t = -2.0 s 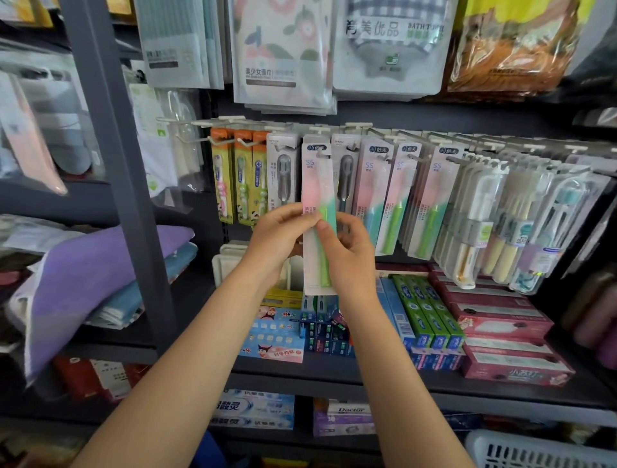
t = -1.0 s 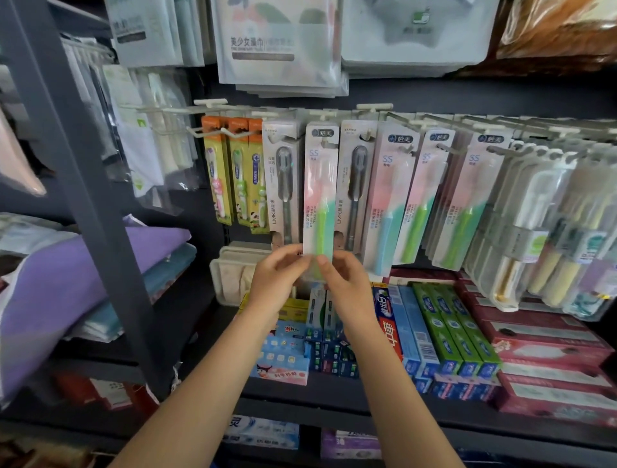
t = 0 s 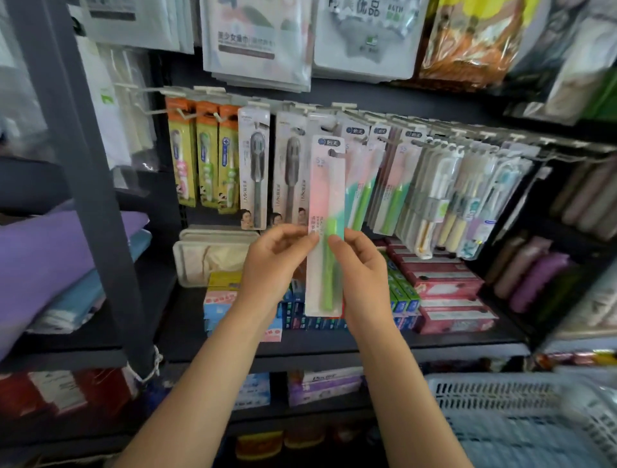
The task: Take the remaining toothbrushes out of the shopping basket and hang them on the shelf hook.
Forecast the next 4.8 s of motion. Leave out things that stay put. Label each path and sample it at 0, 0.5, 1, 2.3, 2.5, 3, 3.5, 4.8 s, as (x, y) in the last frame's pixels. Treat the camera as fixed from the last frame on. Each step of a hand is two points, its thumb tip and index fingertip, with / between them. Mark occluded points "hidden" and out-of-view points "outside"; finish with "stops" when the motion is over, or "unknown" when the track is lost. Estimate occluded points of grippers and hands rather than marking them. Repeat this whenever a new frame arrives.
green toothbrush in pink pack: (326, 226) (408, 220) (408, 219) (392, 200) (382, 196) (368, 181) stops
left hand: (314, 234)/(314, 229) (399, 233)/(398, 225) (399, 235)/(403, 228) (385, 221)/(386, 222) (374, 244)/(371, 246) (363, 236)/(360, 244) (366, 280)/(366, 290) outside
right hand: (327, 231)/(326, 241) (418, 216)/(412, 224) (421, 220)/(418, 226) (405, 208)/(400, 227) (385, 243)/(376, 252) (370, 235)/(361, 246) (384, 287)/(386, 284) outside

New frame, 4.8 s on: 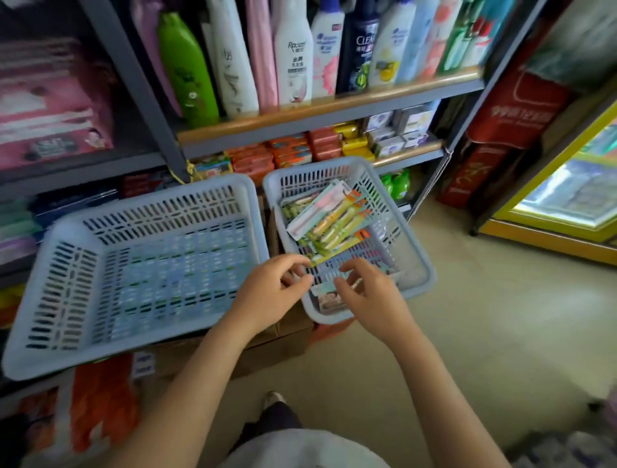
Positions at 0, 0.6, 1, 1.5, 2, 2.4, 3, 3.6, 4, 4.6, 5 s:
yellow pack with green kids' toothbrush: hidden hidden hidden (366, 179) (390, 189) (408, 186) (297, 187) hidden hidden hidden hidden
yellow pack with orange kids' toothbrush: hidden hidden hidden hidden hidden hidden (277, 227) outside outside outside hidden
yellow pack with orange kids' toothbrush: hidden (342, 198) (340, 206) (337, 212) (333, 223) (334, 223) (241, 211) outside outside hidden hidden
yellow pack with orange kids' toothbrush: hidden hidden hidden hidden (325, 232) (327, 235) (243, 256) outside outside hidden hidden
pink toothbrush in pink pack: (316, 210) (334, 183) (331, 192) (333, 200) (336, 229) (341, 234) (243, 266) outside outside outside hidden
left hand: (311, 272)/(314, 262) (339, 211)/(327, 199) (337, 219)/(312, 203) (350, 217)/(331, 222) (348, 224)/(329, 226) (350, 227)/(335, 226) (270, 228)/(261, 214) outside outside outside unknown
right hand: (334, 276)/(339, 271) (346, 227)/(355, 229) (344, 224)/(346, 228) (345, 216)/(343, 217) (355, 220)/(358, 222) (373, 214)/(373, 220) (262, 198)/(255, 203) outside outside outside outside

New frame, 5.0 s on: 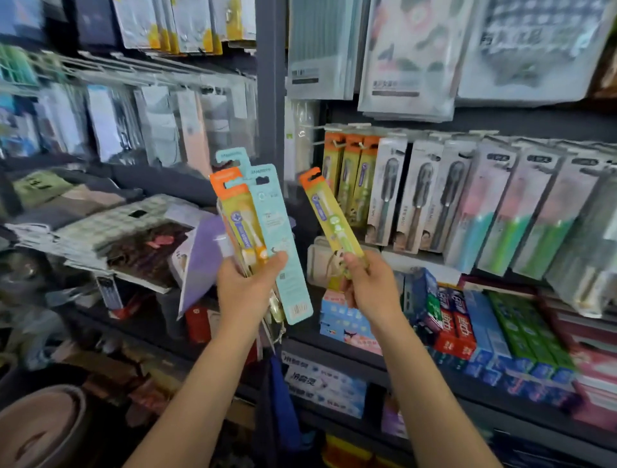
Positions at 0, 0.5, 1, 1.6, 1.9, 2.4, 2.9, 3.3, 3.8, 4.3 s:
yellow pack with green kids' toothbrush: (331, 220) (305, 176) (328, 179) (332, 177) (346, 168) stops
yellow pack with orange kids' toothbrush: (280, 243) (267, 217) (304, 214) (311, 207) (311, 216) (323, 218) (364, 225) (376, 206) (372, 181) (364, 179)
yellow pack with orange kids' toothbrush: (247, 239) (260, 224) (276, 229) (276, 219) (274, 225) (278, 226) (318, 250) (324, 244) (326, 236) (329, 236)
pink toothbrush in pink pack: (236, 265) (254, 253) (266, 248) (265, 244) (261, 250) (267, 254) (296, 269) (300, 260) (303, 253) (307, 253)
left hand: (283, 258)/(269, 248) (294, 247)/(281, 236) (300, 239)/(282, 231) (300, 233)/(281, 224) (299, 241)/(282, 230) (300, 234)/(287, 226) (328, 252)/(318, 248) (328, 234)/(319, 231) (331, 227)/(321, 225) (330, 229)/(324, 225)
right hand: (350, 252)/(346, 261) (326, 207)/(329, 227) (326, 221)/(321, 226) (319, 218)/(314, 229) (317, 234)/(310, 246) (306, 252)/(304, 249) (359, 234)/(338, 248) (357, 223)/(354, 224) (353, 204)/(352, 201) (339, 224)/(334, 233)

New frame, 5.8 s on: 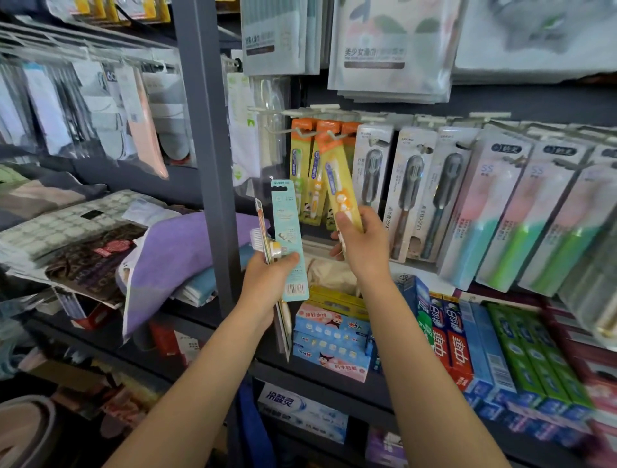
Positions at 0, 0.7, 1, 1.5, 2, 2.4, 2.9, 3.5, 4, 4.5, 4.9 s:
yellow pack with orange kids' toothbrush: (341, 195) (343, 183) (341, 176) (341, 176) (341, 176) (341, 176) (341, 176) (341, 176) (341, 176) (341, 176) hidden
yellow pack with green kids' toothbrush: (288, 239) (291, 239) (291, 233) (301, 222) (310, 200) (315, 188) (317, 185) (320, 174) stops
yellow pack with orange kids' toothbrush: (273, 265) (275, 269) (274, 271) (272, 271) (264, 273) (263, 268) (269, 267) (275, 272) (288, 275) (334, 249) (342, 189)
pink toothbrush in pink pack: (272, 280) (274, 278) (273, 277) (269, 276) (260, 279) (259, 275) (264, 273) (270, 273) (280, 280) (272, 280) (271, 263)
left hand: (295, 253)/(290, 241) (296, 251)/(289, 239) (297, 252)/(290, 239) (294, 251)/(293, 243) (284, 250)/(284, 251) (283, 246)/(283, 246) (287, 249)/(288, 248) (283, 232)/(291, 235) (289, 242)/(305, 248) (277, 239)/(294, 255) (276, 223)/(292, 237)
right hand: (342, 213)/(342, 214) (331, 232)/(319, 247) (323, 240)/(310, 262) (307, 267)/(298, 263) (316, 231)/(315, 223) (316, 220)/(317, 213) (310, 214)/(303, 236) (285, 259)/(287, 263) (287, 276)/(286, 279) (328, 244)/(330, 240) (336, 204)/(335, 198)

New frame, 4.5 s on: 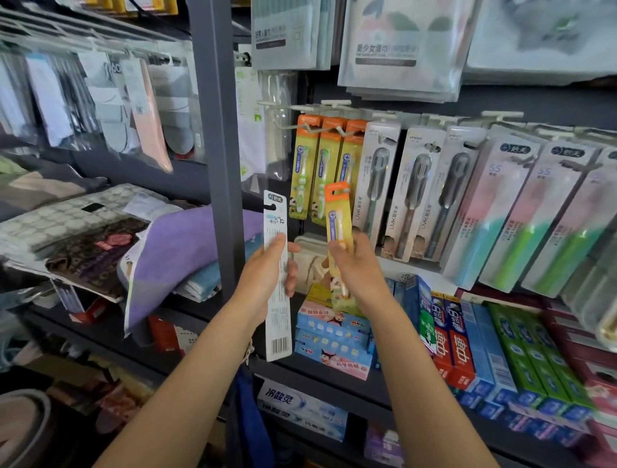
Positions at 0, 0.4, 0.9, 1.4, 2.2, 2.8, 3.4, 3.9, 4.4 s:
yellow pack with orange kids' toothbrush: (339, 246) (348, 187) (345, 180) stops
pink toothbrush in pink pack: (277, 276) (276, 258) (287, 253) (310, 255) (441, 251) (575, 263) (603, 266) (551, 243) (523, 214)
left hand: (283, 235)/(299, 251) (283, 219)/(298, 234) (290, 212)/(309, 231) (310, 233)/(313, 232) (426, 278)/(427, 272) (565, 286)/(572, 285) (579, 268)/(587, 269) (535, 295)/(536, 307) (501, 266)/(498, 281)
right hand: (334, 241)/(335, 238) (342, 201)/(341, 195) (331, 224)/(326, 235) (323, 247)/(316, 263) (438, 280)/(433, 277) (575, 282)/(567, 276) outside/(593, 263) (548, 288)/(522, 309) (513, 275)/(494, 292)

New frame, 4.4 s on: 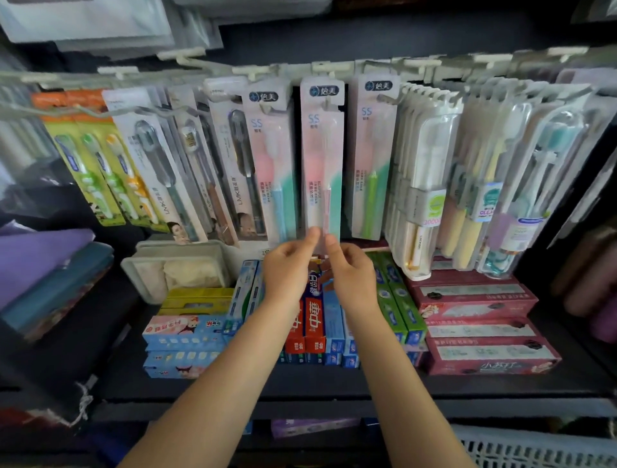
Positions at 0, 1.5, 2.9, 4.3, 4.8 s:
left hand: (316, 226)/(318, 242) outside outside outside outside
right hand: (328, 232)/(321, 253) outside outside outside outside

